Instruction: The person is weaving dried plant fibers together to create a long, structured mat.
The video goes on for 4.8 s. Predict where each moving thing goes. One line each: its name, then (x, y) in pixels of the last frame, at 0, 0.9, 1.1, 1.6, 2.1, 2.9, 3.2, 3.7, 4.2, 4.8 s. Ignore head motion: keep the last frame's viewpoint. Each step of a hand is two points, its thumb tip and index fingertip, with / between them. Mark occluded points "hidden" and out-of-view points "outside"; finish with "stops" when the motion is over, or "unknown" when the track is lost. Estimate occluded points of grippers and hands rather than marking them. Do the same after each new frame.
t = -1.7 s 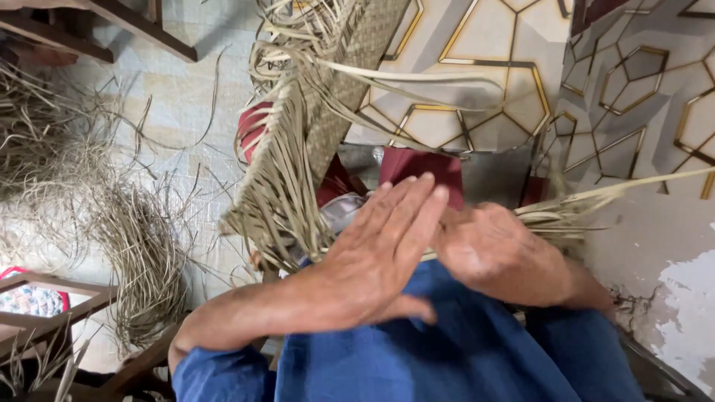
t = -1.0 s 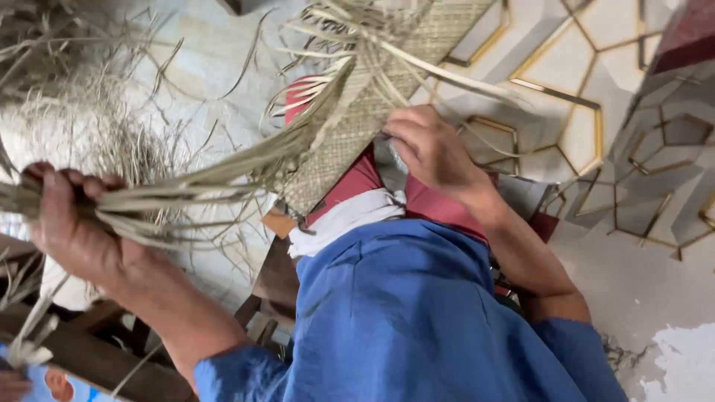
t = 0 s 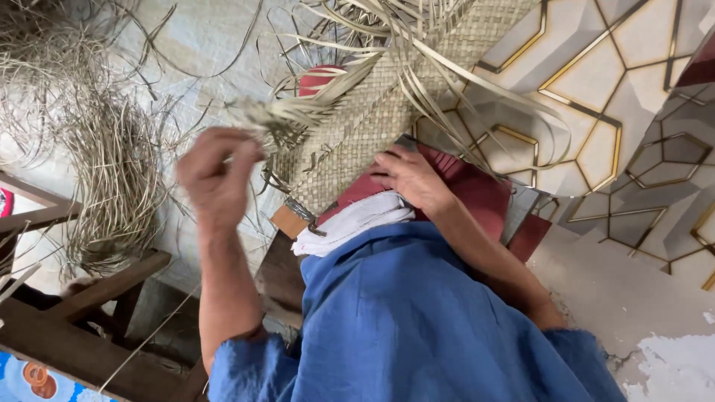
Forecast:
woven plant-fiber mat with loose strands: (374, 100) (375, 127) (373, 128) (381, 136) (377, 141) (371, 138) (370, 129) (376, 132) stops
white cloth towel: (355, 221) (355, 221) (355, 221) (355, 221) (355, 221) (355, 221) (355, 221) (382, 228) (409, 265) (494, 343)
left hand: (249, 140)/(249, 152) (325, 207)/(321, 217) (334, 207)/(329, 216) (329, 216)/(324, 222) (326, 212)/(321, 217) (339, 203)/(328, 209) (308, 195)/(301, 182) (338, 248)/(342, 227) (377, 250)/(385, 246) (451, 329)/(470, 321)
right hand: (374, 156)/(378, 154) (394, 175)/(390, 165) (394, 174)/(392, 162) (388, 168)/(393, 164) (385, 169)/(391, 163) (382, 163)/(391, 156) (376, 173)/(376, 159) (399, 222)/(397, 227) (482, 254)/(432, 245) (460, 274)/(437, 257)

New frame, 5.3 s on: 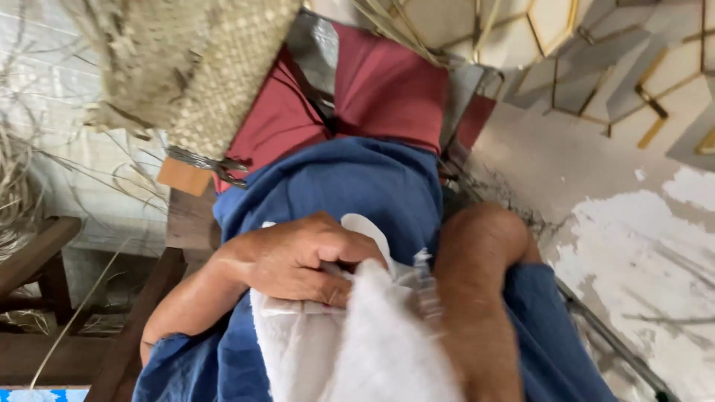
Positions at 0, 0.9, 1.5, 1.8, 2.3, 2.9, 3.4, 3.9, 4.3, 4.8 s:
woven plant-fiber mat with loose strands: (223, 56) (223, 56) outside outside outside outside outside outside outside outside
white cloth towel: (357, 335) (276, 168) (286, 146) stops
left hand: (369, 309)/(386, 290) (211, 213)/(213, 218) (296, 62)/outside (297, 57)/outside outside outside outside outside outside (321, 10)/(272, 15)
right hand: (394, 250)/(387, 230) (320, 134)/(327, 128) outside outside outside outside outside outside outside outside

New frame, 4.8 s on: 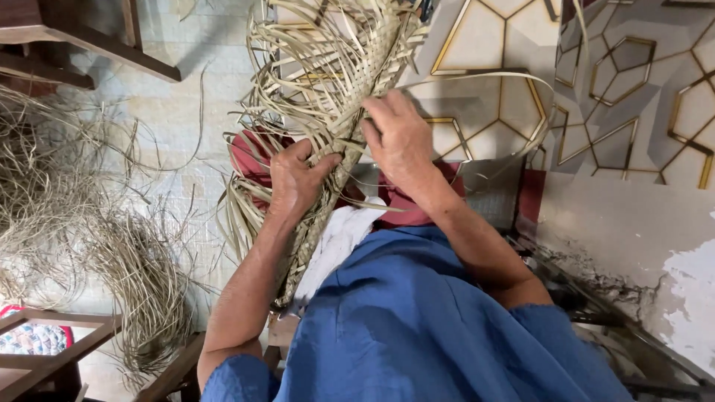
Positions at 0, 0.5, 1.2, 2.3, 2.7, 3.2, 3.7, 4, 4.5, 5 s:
woven plant-fiber mat with loose strands: (341, 134) (340, 135) (325, 154) (335, 138) (332, 139) (329, 143) (326, 146) (326, 143) (331, 143) (327, 147)
left hand: (339, 159)/(312, 170) (343, 156)/(302, 169) (287, 133)/(315, 155) (338, 150)/(330, 133) (337, 151)/(320, 136) (298, 127)/(301, 148) (194, 165)/(186, 172) (128, 182)/(62, 216) (324, 149)/(310, 148) (320, 159)/(314, 159)
right hand: (363, 119)/(366, 114) (556, 52)/(562, 60) (348, 171)/(335, 166) (354, 190)/(346, 180) (341, 145)/(332, 132) (342, 144)/(333, 139) (344, 146)/(336, 144) (336, 162)/(345, 129) (334, 162)/(345, 150) (333, 162)/(348, 151)

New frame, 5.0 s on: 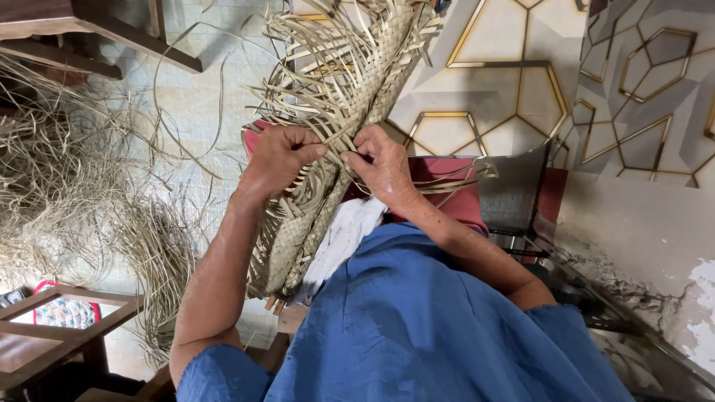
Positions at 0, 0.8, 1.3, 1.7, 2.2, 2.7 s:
right hand: (343, 154)/(358, 143) (326, 115)/(329, 118) (339, 183)/(342, 184) (337, 184)/(342, 181) (342, 166)/(345, 166) (352, 144)/(337, 138)

